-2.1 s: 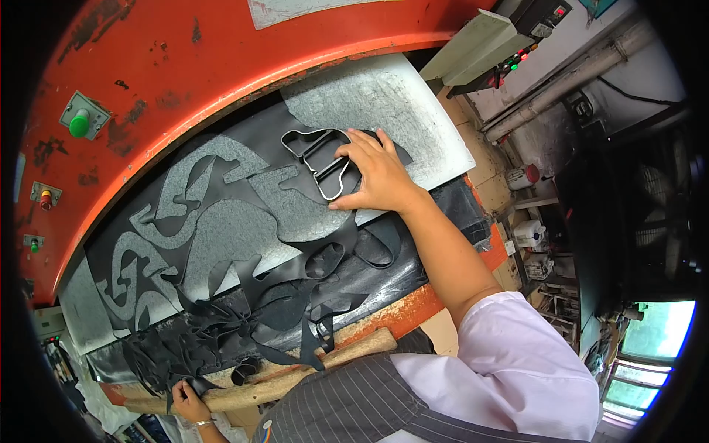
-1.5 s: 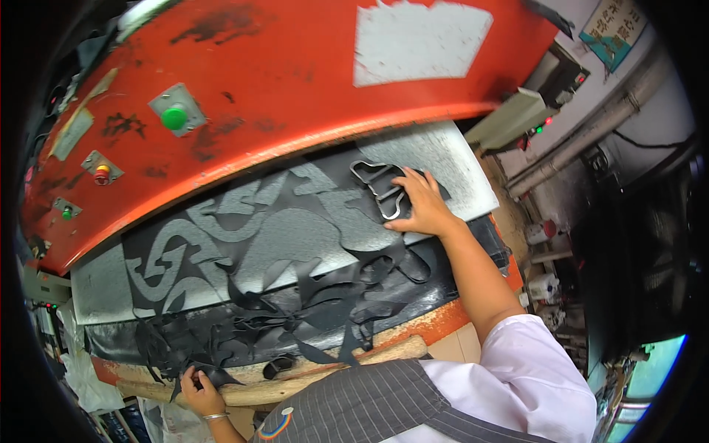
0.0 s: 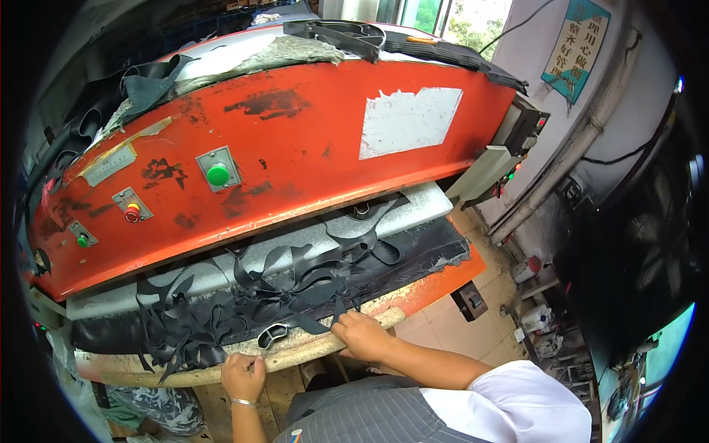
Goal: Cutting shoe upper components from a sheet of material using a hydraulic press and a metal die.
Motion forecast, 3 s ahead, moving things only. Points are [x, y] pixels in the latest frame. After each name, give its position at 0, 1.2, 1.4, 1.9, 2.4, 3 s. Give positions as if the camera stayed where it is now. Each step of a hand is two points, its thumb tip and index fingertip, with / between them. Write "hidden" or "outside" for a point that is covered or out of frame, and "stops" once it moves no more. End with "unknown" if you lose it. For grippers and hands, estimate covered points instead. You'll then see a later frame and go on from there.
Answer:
butterfly-shaped metal cutting die: [361, 208] [350, 199] [332, 203] [321, 200] [306, 200] [322, 200]
left hand: [258, 360]/[255, 363] [334, 235]/[331, 225] [334, 235]/[332, 229] [330, 241]/[326, 233] [319, 242]/[315, 230] [323, 239]/[319, 226]
right hand: [343, 352]/[339, 332] [353, 195]/[353, 185] [333, 196]/[329, 184] [339, 220]/[332, 175] [326, 212]/[325, 172] [343, 210]/[342, 176]

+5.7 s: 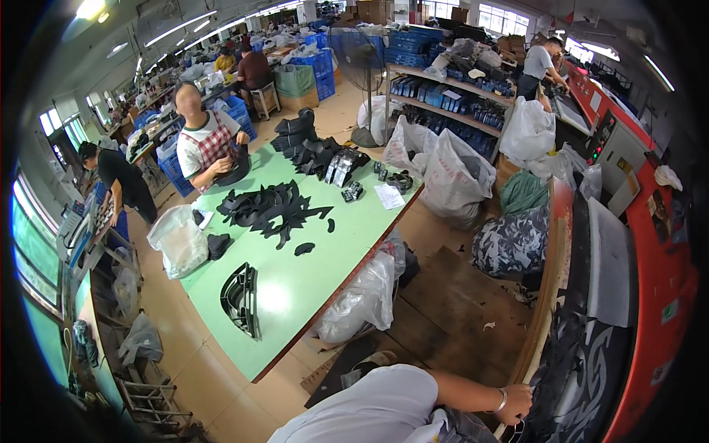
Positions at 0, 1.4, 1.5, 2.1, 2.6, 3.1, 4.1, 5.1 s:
small kidney-shaped metal cutting die: hidden [496, 409] [496, 409] [485, 387] [467, 402] [558, 329] [568, 317] hidden
sliding press table with white cutting board: [593, 310] [557, 354] [557, 354] [557, 354] [557, 354] [557, 354] [548, 337] [546, 326]
left hand: [516, 421]/[519, 414] [366, 211]/[371, 214] [409, 216]/[415, 219] [547, 304]/[547, 304] [573, 285]/[572, 277] [569, 302]/[587, 295] [571, 300]/[590, 295] [545, 269]/[541, 267]

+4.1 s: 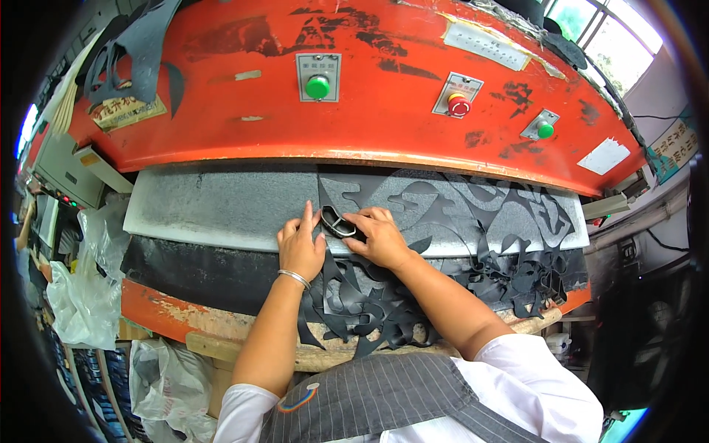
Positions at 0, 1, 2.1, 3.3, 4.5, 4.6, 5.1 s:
small kidney-shaped metal cutting die: [338, 223] hidden [315, 230] hidden hidden hidden hidden
black leather sheet with cutouts: [438, 210] [438, 210] [438, 210] [415, 191] [419, 201] [419, 196] [425, 192]
sliding press table with white cutting board: [354, 227] [353, 250] [362, 215] stops
left hand: [320, 236]/[305, 201] [328, 343]/[323, 343] [296, 315]/[292, 293] [270, 234]/[263, 235] [272, 190]/[255, 204] [270, 196]/[253, 210] [251, 197]/[234, 211]
right hand: [347, 243]/[346, 215] [535, 186]/[552, 174] [320, 245]/[326, 225] [531, 199]/[538, 194] [524, 206]/[521, 196] [524, 211]/[522, 201] [531, 235]/[526, 225]

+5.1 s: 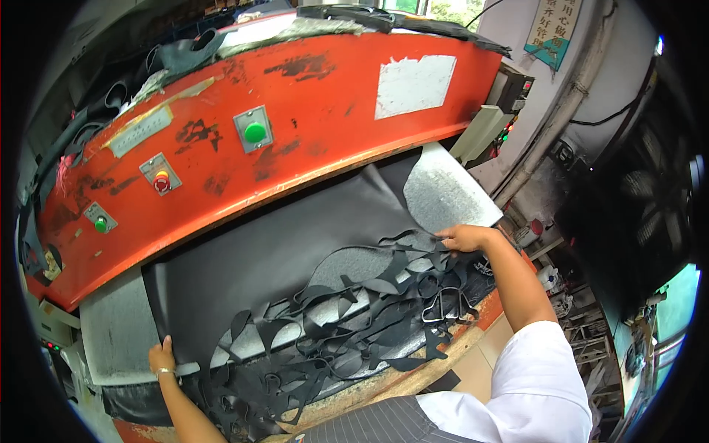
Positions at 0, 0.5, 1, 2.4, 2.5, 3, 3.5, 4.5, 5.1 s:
large crescent-shaped metal cutting die: [357, 17] [357, 17] hidden hidden hidden hidden [331, 21] [498, 75] [396, 365]
black leather sheet with cutouts: [294, 271] [287, 260] [302, 267] [279, 290] [284, 282] [288, 292] stops
left hand: [166, 337]/[163, 350] [161, 347]/[163, 358] [161, 354]/[164, 366] [288, 333]/[276, 305] [262, 309]/[252, 287] [245, 292]/[232, 270] [233, 339]/[218, 319] [253, 378]/[232, 361] [213, 288]/[201, 270]
right hand: [441, 248]/[434, 235] [406, 161]/[408, 162] [438, 176]/[442, 177] [346, 283]/[324, 257] [279, 308]/[251, 287] [247, 252]/[230, 224] [362, 16]/[377, 10] [504, 42]/[502, 26] [399, 374]/[406, 356]

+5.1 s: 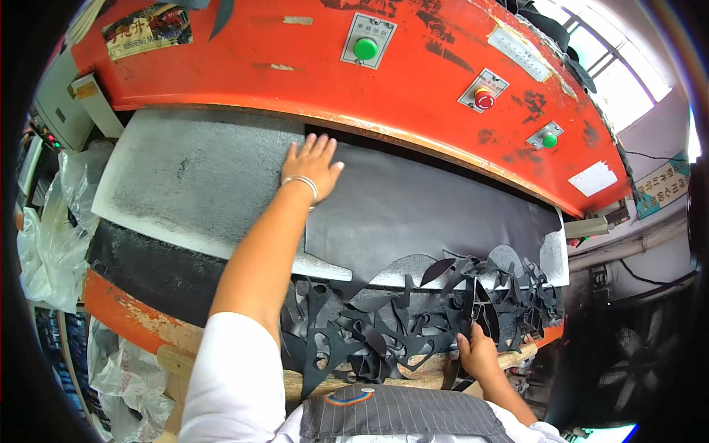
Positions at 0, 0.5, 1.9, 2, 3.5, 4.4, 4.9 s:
large crescent-shaped metal cutting die: [473, 327] [476, 343] [362, 215] [362, 215] [362, 215] [355, 210] [351, 207]
sliding press table with white cutting board: [338, 233] [338, 233] [338, 233] [338, 233] [338, 233] [355, 244] [336, 232]
left hand: [343, 168]/[335, 142] [329, 277]/[325, 238] [296, 206]/[288, 167] [296, 204]/[286, 163] [315, 183]/[314, 176] [320, 330]/[313, 326] [337, 288]/[332, 274]
right hand: [463, 337]/[472, 324] [479, 350]/[473, 345] [431, 280]/[453, 254] [426, 277]/[448, 249] [590, 212]/[596, 207] [391, 342]/[397, 326] [367, 252]/[350, 238]

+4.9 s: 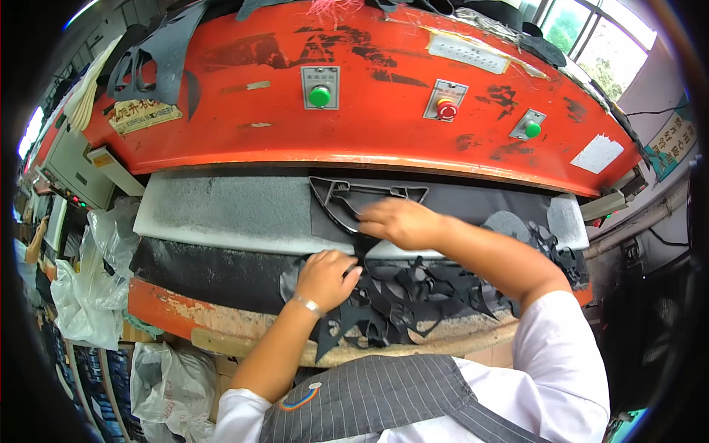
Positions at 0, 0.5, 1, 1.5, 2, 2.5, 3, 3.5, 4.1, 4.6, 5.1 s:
large crescent-shaped metal cutting die: [363, 203] [382, 182] [402, 193] [403, 192] [403, 189] [402, 193] hidden hidden [405, 191] [405, 190] [416, 198]
sliding press table with white cutting board: [360, 233] [373, 232] [373, 232] [373, 232] [373, 232] [384, 238] [419, 255] [384, 267] [381, 224] [380, 214] [380, 214]
left hand: [358, 272]/[354, 262] [354, 264]/[355, 242] [343, 217]/[341, 202] [325, 212]/[325, 202] [322, 212]/[321, 205] [329, 212]/[325, 207] [307, 158]/[304, 164] [355, 338]/[346, 334] [351, 332]/[341, 326] [385, 171]/[380, 158] [372, 191]/[385, 171]
right hand: [380, 237]/[364, 227] [384, 144]/[380, 139] [434, 182]/[437, 181] [441, 229]/[451, 197] [445, 232]/[454, 199] [441, 229]/[450, 198] [534, 182]/[540, 180] [397, 352]/[401, 326] [399, 347]/[404, 325] [425, 310]/[442, 280] [410, 326]/[416, 300]

